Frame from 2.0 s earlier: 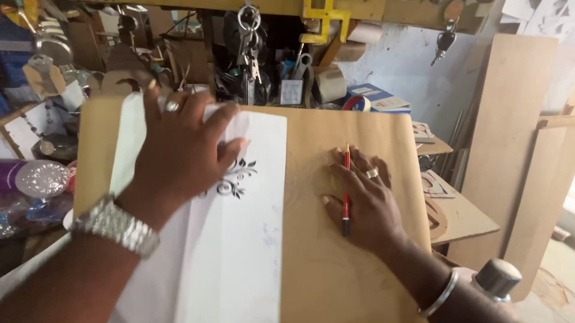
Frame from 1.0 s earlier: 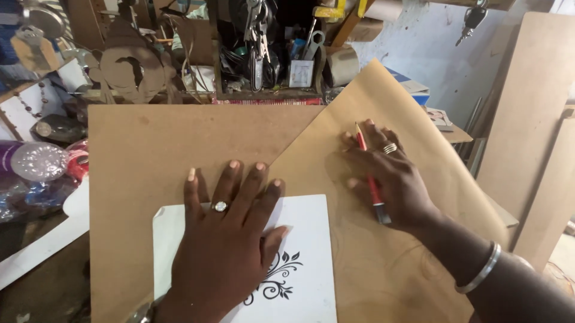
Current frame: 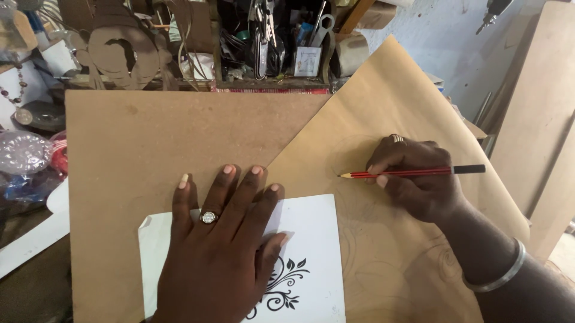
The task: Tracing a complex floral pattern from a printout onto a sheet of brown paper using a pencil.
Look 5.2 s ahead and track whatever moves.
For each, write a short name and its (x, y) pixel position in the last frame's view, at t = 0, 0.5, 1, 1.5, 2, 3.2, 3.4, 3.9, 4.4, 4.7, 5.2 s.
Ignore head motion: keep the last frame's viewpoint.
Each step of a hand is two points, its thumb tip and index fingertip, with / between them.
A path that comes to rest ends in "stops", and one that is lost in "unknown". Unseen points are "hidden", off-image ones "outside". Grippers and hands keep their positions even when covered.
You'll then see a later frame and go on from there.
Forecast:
right hand: (379, 176)/(377, 175) (379, 175)/(378, 175) (375, 174)/(375, 171) (374, 168)/(372, 167) (376, 174)/(376, 173) (374, 171)/(374, 169) (374, 170)/(373, 168) (378, 163)/(379, 160) (378, 173)/(376, 171) (376, 173)/(374, 170) (382, 160)/(381, 160)

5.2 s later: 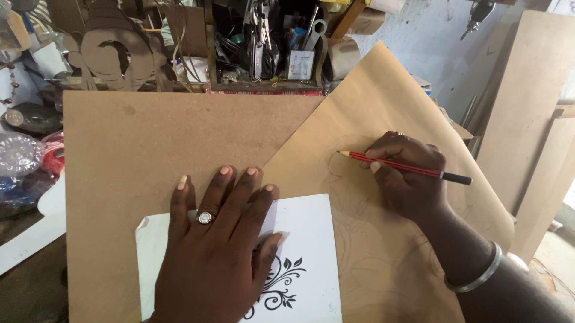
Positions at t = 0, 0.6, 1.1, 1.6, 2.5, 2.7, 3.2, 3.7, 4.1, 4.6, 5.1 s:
red pencil with black end: (405, 167) (405, 168) (400, 170) (398, 170) (402, 167) (406, 166) (426, 165) (375, 192) (373, 210) (380, 271) (405, 274)
sheet of brown paper: (374, 211) (374, 211) (374, 211) (374, 211) (374, 211) (374, 211) (374, 211) (380, 225) (389, 231) (391, 267) (388, 246)
white floral pattern printout: (238, 269) (238, 269) (238, 269) (238, 269) (238, 269) (238, 269) (238, 269) (238, 269) (240, 283) (211, 271) (214, 267)
left hand: (280, 239)/(264, 190) (280, 241)/(265, 190) (280, 241)/(263, 191) (279, 239)/(265, 189) (281, 242)/(264, 191) (282, 242)/(265, 193) (283, 248)/(267, 196) (283, 255)/(266, 205) (279, 255)/(265, 208) (250, 200)/(260, 167) (271, 226)/(266, 176)
right hand: (374, 160)/(374, 159) (372, 162)/(371, 159) (368, 167)/(366, 165) (368, 170)/(368, 168) (369, 167)/(368, 166) (374, 162)/(372, 161) (399, 157)/(390, 148) (348, 201)/(369, 158) (351, 228)/(350, 186) (358, 280)/(353, 250) (378, 273)/(369, 263)

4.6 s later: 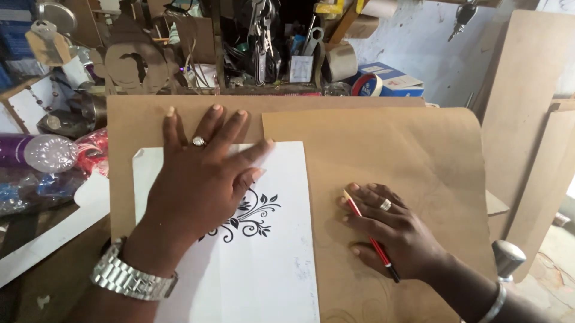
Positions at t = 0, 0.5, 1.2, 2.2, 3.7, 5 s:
red pencil with black end: (372, 237) (393, 236) (380, 246) (381, 245) (380, 241) (379, 246)
sheet of brown paper: (382, 233) (375, 211) stops
white floral pattern printout: (225, 238) (228, 227) (228, 227) (228, 227) (228, 227) (215, 220)
left hand: (257, 173)/(265, 145) (275, 194)/(270, 153) (275, 198)/(271, 149) (277, 197)/(269, 150) (277, 199)/(267, 151) (259, 186)/(240, 135)
right hand: (353, 246)/(349, 219) (370, 237)/(362, 229) (355, 245)/(353, 238) (355, 239)/(354, 232) (355, 233)/(355, 226) (353, 241)/(352, 233)

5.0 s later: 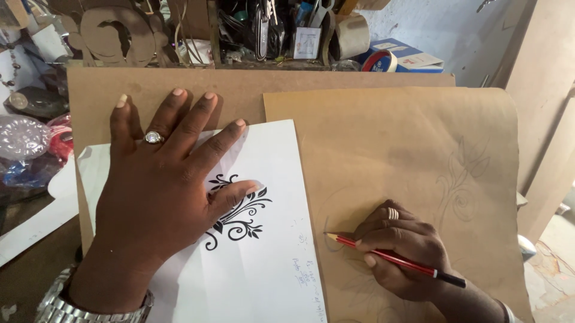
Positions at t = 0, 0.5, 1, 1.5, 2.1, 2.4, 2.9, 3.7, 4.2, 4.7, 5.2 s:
red pencil with black end: (396, 259) (396, 249) (396, 257) (394, 252) (397, 250) (394, 253) (398, 247) (397, 250) (393, 255) (403, 246) (407, 253)
right hand: (365, 251)/(365, 243) (368, 241)/(366, 233) (365, 250)/(364, 242) (366, 242)/(365, 235) (368, 237)/(369, 229) (368, 239)/(367, 231) (370, 231)/(372, 223) (370, 232)/(372, 224) (366, 242)/(366, 235) (377, 225)/(378, 219) (375, 242)/(375, 234)

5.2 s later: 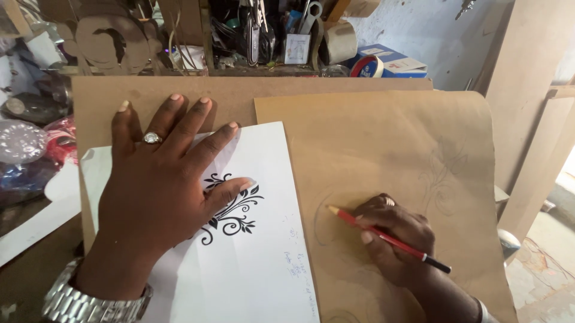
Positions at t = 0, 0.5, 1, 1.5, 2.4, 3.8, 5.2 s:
red pencil with black end: (390, 239) (365, 227) (373, 207) (410, 230) (395, 236) (395, 236) (398, 225)
sheet of brown paper: (380, 218) (385, 229) (370, 182) (370, 164) stops
white floral pattern printout: (198, 231) (196, 244) (212, 290) (214, 277) stops
left hand: (249, 186)/(226, 129) (239, 192)/(221, 134) (266, 271)/(261, 214) (268, 265)/(262, 211) (270, 261)/(263, 208) stops
right hand: (362, 230)/(361, 222) (344, 232)/(355, 200) (359, 225)/(352, 201) (387, 231)/(386, 224) (374, 235)/(375, 230) (374, 228)/(377, 224) (377, 218)/(380, 213)

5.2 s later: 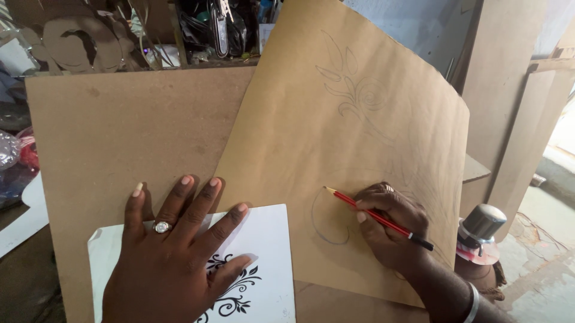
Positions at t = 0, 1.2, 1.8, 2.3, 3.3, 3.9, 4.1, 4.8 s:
red pencil with black end: (379, 218) (363, 189) (374, 230) (373, 231) (369, 227) (369, 226) (369, 223) (371, 212)
right hand: (359, 212)/(361, 207) (355, 192)/(354, 173) (360, 235)/(354, 229) (359, 237)/(352, 231) (353, 231)/(349, 226) (351, 224)/(348, 219) (352, 220)/(348, 214) (354, 211)/(350, 205)

